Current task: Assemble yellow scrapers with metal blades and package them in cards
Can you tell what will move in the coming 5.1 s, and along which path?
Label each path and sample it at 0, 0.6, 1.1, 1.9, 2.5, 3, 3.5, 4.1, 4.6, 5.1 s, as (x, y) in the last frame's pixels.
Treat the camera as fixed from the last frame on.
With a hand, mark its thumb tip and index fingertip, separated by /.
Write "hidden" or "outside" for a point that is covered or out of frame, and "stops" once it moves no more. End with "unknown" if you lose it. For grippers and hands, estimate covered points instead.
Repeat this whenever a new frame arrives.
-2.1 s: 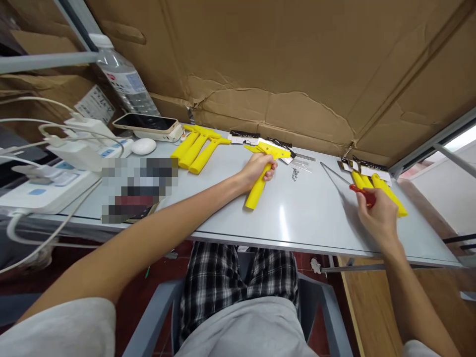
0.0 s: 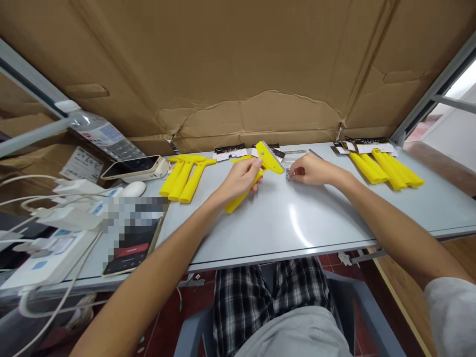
yellow scraper: (253, 178) (252, 178) (254, 186) (254, 184) (260, 185) (261, 188) stops
left hand: (267, 160)/(263, 173) (263, 162)/(261, 171) (270, 173)/(268, 176) (271, 173)/(268, 172) (278, 168)/(272, 170) (278, 172)/(276, 172) stops
right hand: (297, 178)/(291, 180) (292, 183)/(287, 182) (292, 180)/(287, 184) (294, 180)/(291, 181) (283, 157)/(280, 158) (280, 166)/(282, 168) (280, 161)/(281, 165) (276, 168)/(281, 170) (281, 171)/(280, 172) (277, 170)/(282, 161)

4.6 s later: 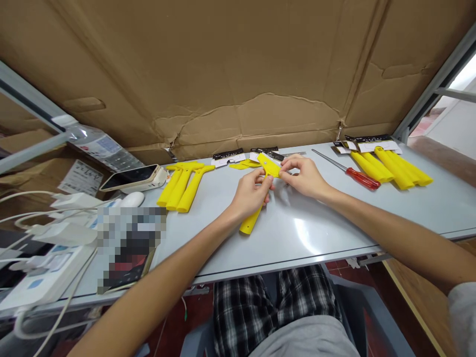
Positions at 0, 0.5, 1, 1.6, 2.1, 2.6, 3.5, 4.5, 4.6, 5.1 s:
yellow scraper: (258, 193) (257, 194) (258, 195) (253, 191) (249, 179) (253, 192) (264, 204) stops
left hand: (273, 177)/(274, 179) (273, 177)/(274, 177) (273, 174)/(269, 183) (269, 184)/(262, 177) (258, 174)/(266, 163) (269, 175)/(264, 171) (280, 186)/(280, 183) stops
right hand: (280, 175)/(279, 175) (276, 174)/(280, 165) (276, 172)/(270, 170) (274, 179)/(279, 183) (284, 158)/(282, 161) (298, 172)/(290, 171) (279, 178)/(281, 179) (280, 177)/(280, 180) (279, 177)/(280, 180) (275, 175)/(279, 180)

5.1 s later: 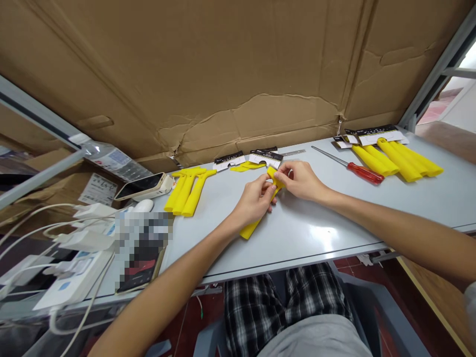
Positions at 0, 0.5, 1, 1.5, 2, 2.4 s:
red-handled screwdriver: (348, 165) (348, 165) (348, 165) (348, 165) (349, 168) (338, 170)
left hand: (277, 186)/(279, 185) (280, 184)/(277, 181) (277, 181)/(274, 178) (275, 180)/(274, 177) (268, 178)/(268, 176) (267, 177)/(267, 174)
right hand: (273, 175)/(278, 180) (274, 164)/(282, 175) (279, 178)/(267, 174) (285, 165)/(276, 156) (342, 178)/(344, 166) (335, 176)/(332, 169)

